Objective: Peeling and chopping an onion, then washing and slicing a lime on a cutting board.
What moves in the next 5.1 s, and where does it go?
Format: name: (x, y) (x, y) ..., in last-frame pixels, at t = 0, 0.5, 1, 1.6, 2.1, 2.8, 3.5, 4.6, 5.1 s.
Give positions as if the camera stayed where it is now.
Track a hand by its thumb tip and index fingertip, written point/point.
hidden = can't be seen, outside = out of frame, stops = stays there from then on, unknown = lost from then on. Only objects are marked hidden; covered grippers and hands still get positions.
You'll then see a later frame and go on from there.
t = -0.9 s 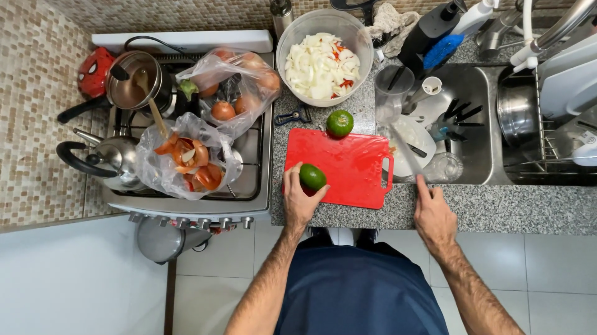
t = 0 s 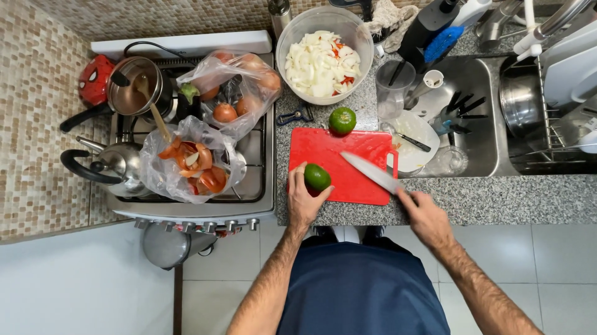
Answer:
black-handled kitchen knife: (376, 175) (421, 157) (352, 178) (342, 175) (341, 171) (364, 164) (365, 173) (407, 184) (365, 179)
green lime: (316, 177) (319, 178) (325, 174) (325, 172) (326, 171) (327, 170) hidden (333, 168) (330, 177)
small lime end slice: hidden hidden hidden hidden hidden (367, 162) (363, 167) (190, 154) (190, 154)
left hand: (334, 187)/(307, 163) (334, 190)/(310, 162) (338, 187)/(320, 158) (339, 185)/(319, 155) (340, 183)/(319, 154) (340, 185)/(322, 153) (364, 170)/(361, 148) (352, 181)/(331, 148) (340, 191)/(325, 164)
right hand: (410, 204)/(396, 188) (437, 194)/(431, 177) (370, 209)/(368, 196) (359, 198)/(357, 191) (355, 189)/(355, 186) (390, 190)/(393, 169) (397, 188)/(393, 171) (423, 200)/(426, 191) (388, 212)/(383, 204)

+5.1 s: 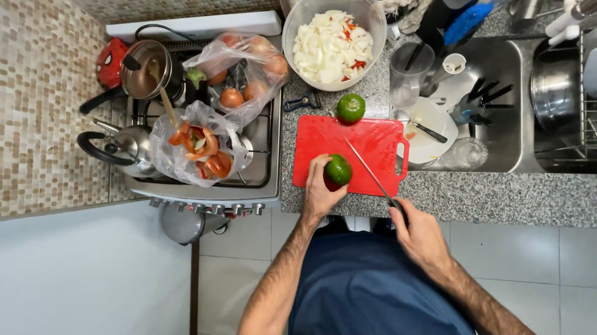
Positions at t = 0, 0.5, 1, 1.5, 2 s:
black-handled kitchen knife: (372, 175) (360, 179) (350, 168) (354, 172) (348, 166)
right hand: (394, 211)/(390, 202) (380, 210)/(379, 200) (367, 196)/(368, 190) (374, 201)/(375, 197) (365, 190)/(367, 187)

